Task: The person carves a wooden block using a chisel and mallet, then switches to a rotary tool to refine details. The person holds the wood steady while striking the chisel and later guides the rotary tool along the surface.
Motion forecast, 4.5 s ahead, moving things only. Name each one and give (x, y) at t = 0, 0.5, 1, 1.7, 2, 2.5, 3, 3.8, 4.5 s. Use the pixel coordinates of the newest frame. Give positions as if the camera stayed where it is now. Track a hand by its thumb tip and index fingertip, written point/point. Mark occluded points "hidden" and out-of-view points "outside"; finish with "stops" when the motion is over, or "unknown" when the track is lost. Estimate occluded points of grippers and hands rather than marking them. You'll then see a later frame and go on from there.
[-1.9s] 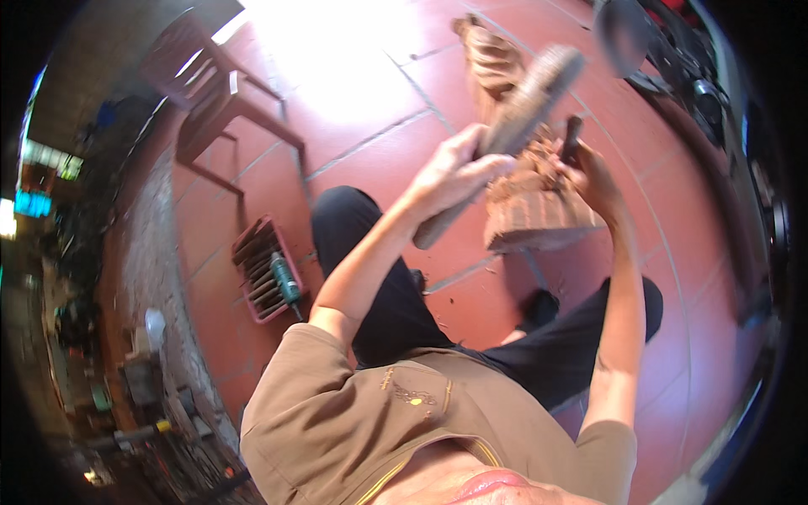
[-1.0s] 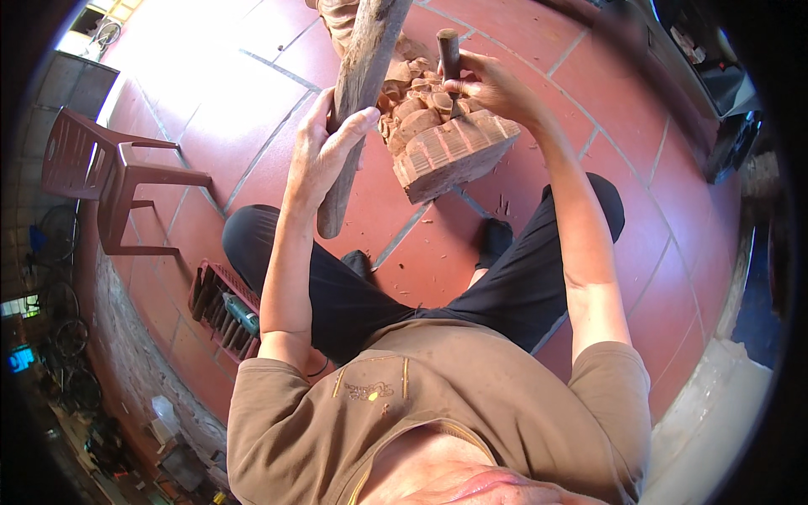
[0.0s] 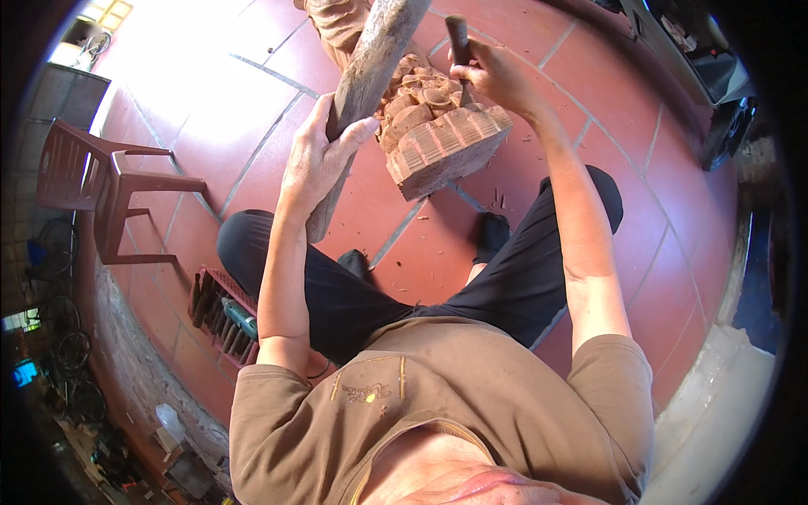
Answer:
long wooden mallet stick: (357, 104) (355, 107) (384, 123) (382, 108) (394, 114) (400, 112) (325, 97) (335, 104) (343, 101)
dark-handled chisel: (461, 59) (452, 64) (452, 69) (448, 60) (448, 59) (452, 53) (455, 61) (427, 70) (411, 79)
left hand: (376, 119)/(352, 114) (366, 104)/(363, 109) (407, 123)/(397, 124) (402, 106)/(394, 110) (414, 111)/(407, 113) (420, 111)/(410, 114) (338, 81)/(333, 86) (362, 100)/(344, 89) (361, 128)/(325, 90)
right hand: (452, 68)/(455, 59) (441, 78)/(443, 65) (442, 77)/(451, 71) (437, 72)/(448, 66) (439, 71)/(445, 66) (441, 70)/(441, 58) (446, 79)/(451, 70) (413, 90)/(418, 81) (403, 98)/(408, 82)

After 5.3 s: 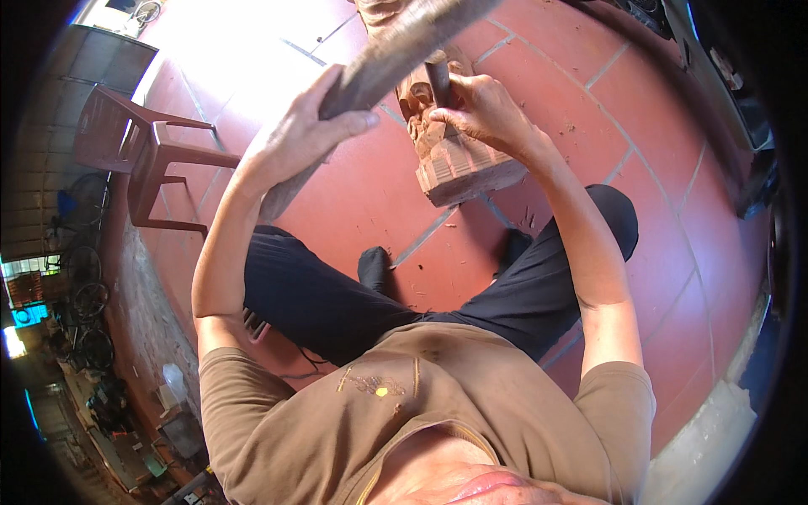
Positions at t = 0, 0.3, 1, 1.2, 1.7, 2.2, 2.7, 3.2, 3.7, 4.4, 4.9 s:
long wooden mallet stick: (353, 91) (319, 95) (296, 102) (331, 113) (308, 106) (318, 99) (321, 98) (365, 103) (352, 95) stops
dark-handled chisel: (442, 95) (440, 95) (430, 96) (427, 96) (445, 85) (446, 87) (461, 84) (463, 87) (464, 81) (494, 106) (498, 101)
left hand: (372, 110)/(338, 64) (354, 91)/(336, 73) (328, 92)/(314, 83) (352, 117)/(325, 92) (347, 98)/(324, 73) (364, 107)/(326, 77) (361, 100)/(332, 71) (397, 127)/(363, 74) (384, 119)/(351, 66) (383, 128)/(355, 81) (384, 126)/(355, 76)
right hand: (435, 116)/(437, 99) (431, 114)/(437, 101) (424, 117)/(429, 99) (425, 114)/(429, 97) (434, 108)/(439, 89) (436, 109)/(441, 91) (452, 104)/(452, 83) (452, 105)/(451, 82) (454, 99)/(458, 85) (477, 120)/(480, 117) (481, 115)/(487, 106)

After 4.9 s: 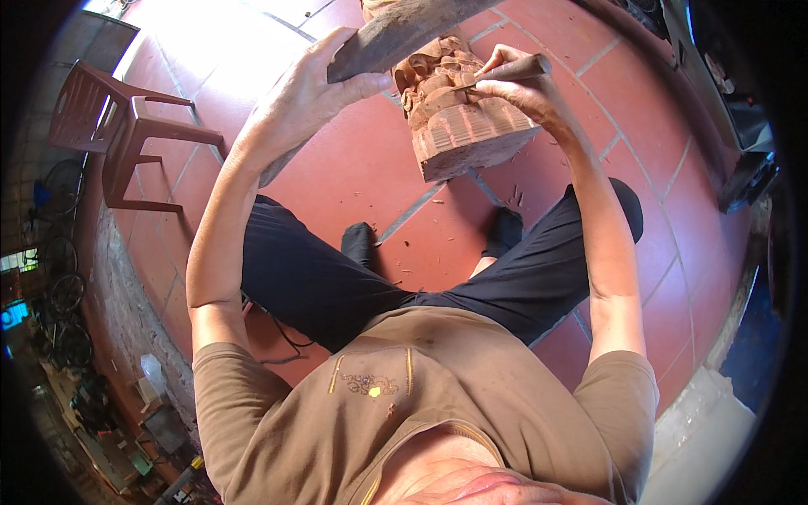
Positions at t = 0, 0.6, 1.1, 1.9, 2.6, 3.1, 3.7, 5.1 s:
long wooden mallet stick: (356, 58) (349, 58) (370, 46) (377, 54) (340, 54) (318, 116) (301, 137) (305, 137)
dark-handled chisel: (501, 74) (489, 79) (467, 78) (434, 127) (423, 90) (423, 57) (382, 100) (407, 70)
left hand: (393, 85)/(361, 35) (387, 84)/(358, 34) (387, 78)/(358, 46) (395, 85)/(362, 53) (377, 72)/(346, 37) (338, 118)/(332, 103) (318, 140)/(317, 133) (331, 152)/(321, 137)
right hand: (483, 87)/(489, 80) (471, 93)/(477, 87) (446, 92)/(454, 76) (427, 121)/(434, 112) (420, 103)/(424, 90) (409, 77)/(420, 58) (386, 117)/(391, 100) (401, 93)/(413, 75)

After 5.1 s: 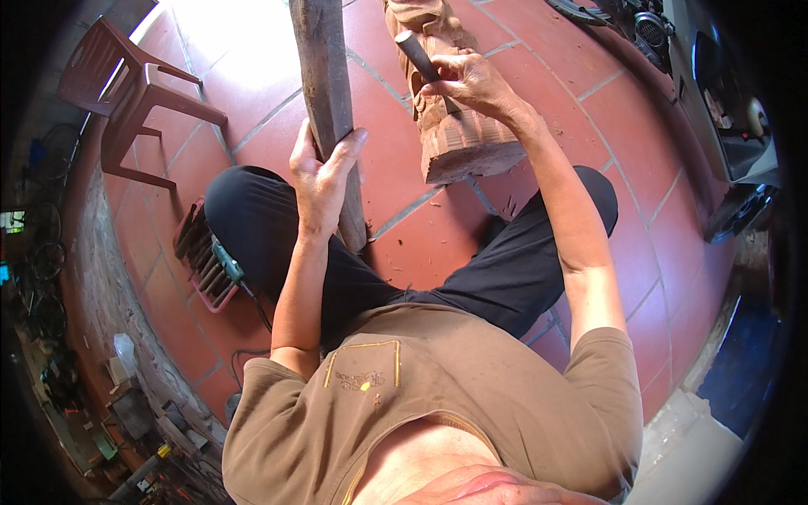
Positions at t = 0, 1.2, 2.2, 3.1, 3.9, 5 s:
long wooden mallet stick: (331, 114) (332, 104) (357, 101) (397, 105) (410, 78) (370, 96)
dark-handled chisel: (428, 71) (446, 68) (464, 63) (451, 73) (469, 72) (497, 61)
left hand: (354, 131)/(345, 117) (357, 126)/(348, 122) (384, 134)/(367, 123) (407, 138)/(382, 122) (432, 119)/(401, 93) (389, 104)/(382, 103)
right hand: (420, 91)/(432, 77) (439, 87)/(443, 76) (454, 80)/(459, 71) (443, 89)/(447, 77) (464, 90)/(467, 78) (488, 76)/(492, 64)

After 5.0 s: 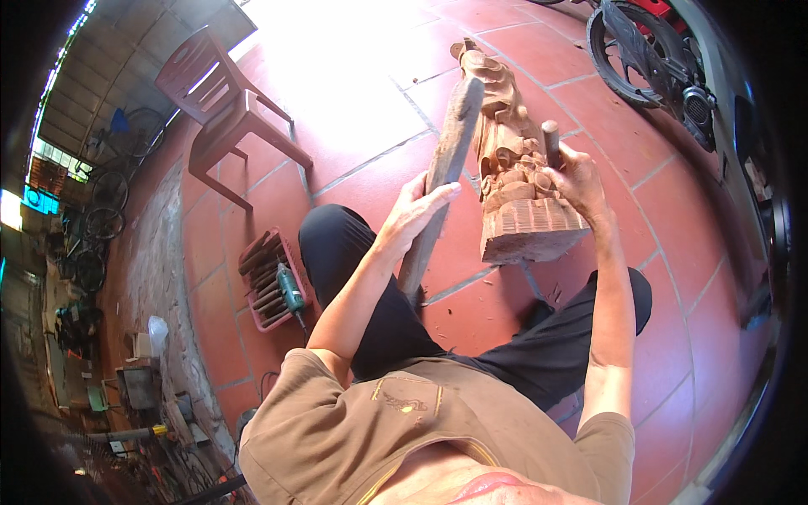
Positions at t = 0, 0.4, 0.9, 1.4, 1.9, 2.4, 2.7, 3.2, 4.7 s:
long wooden mallet stick: (443, 177) (437, 201) (438, 171) (460, 234) (452, 254) (453, 267) (452, 268) (460, 273) (445, 290)
dark-handled chisel: (553, 154) (565, 136) (585, 126) (593, 134) (580, 153) (577, 155) (574, 156) (571, 152) (370, 187)
left hand: (458, 187)/(453, 184) (447, 180)/(446, 192) (441, 139)/(438, 153) (464, 212)/(465, 222) (456, 236)/(459, 248) (462, 256)/(457, 265) (465, 268)/(454, 271) (464, 284)/(445, 268) (348, 202)/(354, 189)
right hand: (544, 168)/(548, 156) (552, 153)/(561, 142) (565, 138)/(581, 135) (577, 145)/(591, 142) (560, 157)/(569, 158) (561, 157)/(567, 153) (556, 158)/(561, 153) (552, 155)/(557, 149) (527, 482)/(519, 480)

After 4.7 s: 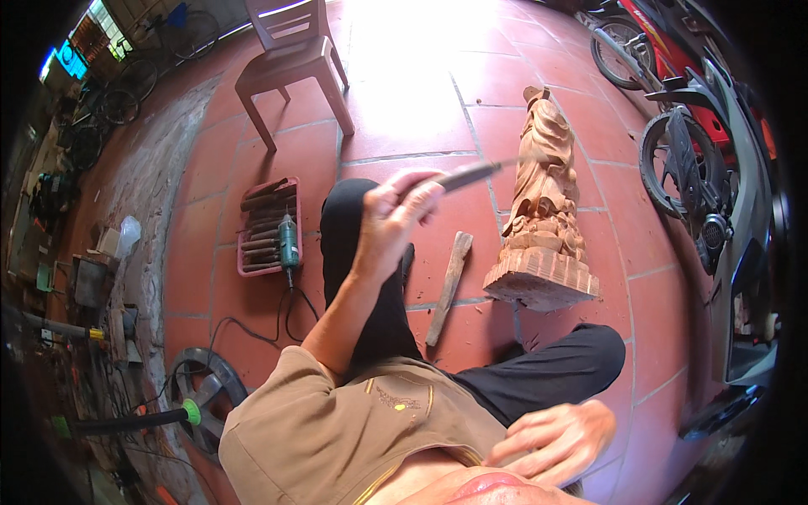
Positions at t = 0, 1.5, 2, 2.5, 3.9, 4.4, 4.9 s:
dark-handled chisel: (452, 182) (264, 243) hidden hidden (294, 239) stops
green corded rotary tool: (288, 242) (288, 242) (288, 242) (293, 233) (525, 275) (505, 258) (503, 266)
left hand: (434, 186)/(440, 176) (265, 250)/(267, 250) (283, 246)/(273, 246) (319, 245)/(287, 229) (472, 282)/(498, 226) (410, 242)/(418, 214) (431, 250)/(442, 233)
right hand: (531, 492)/(522, 490) (538, 428)/(533, 388) (519, 401)/(518, 361) (515, 371)/(515, 333) (498, 261)/(485, 238) (525, 248)/(494, 237) (538, 254)/(493, 241)

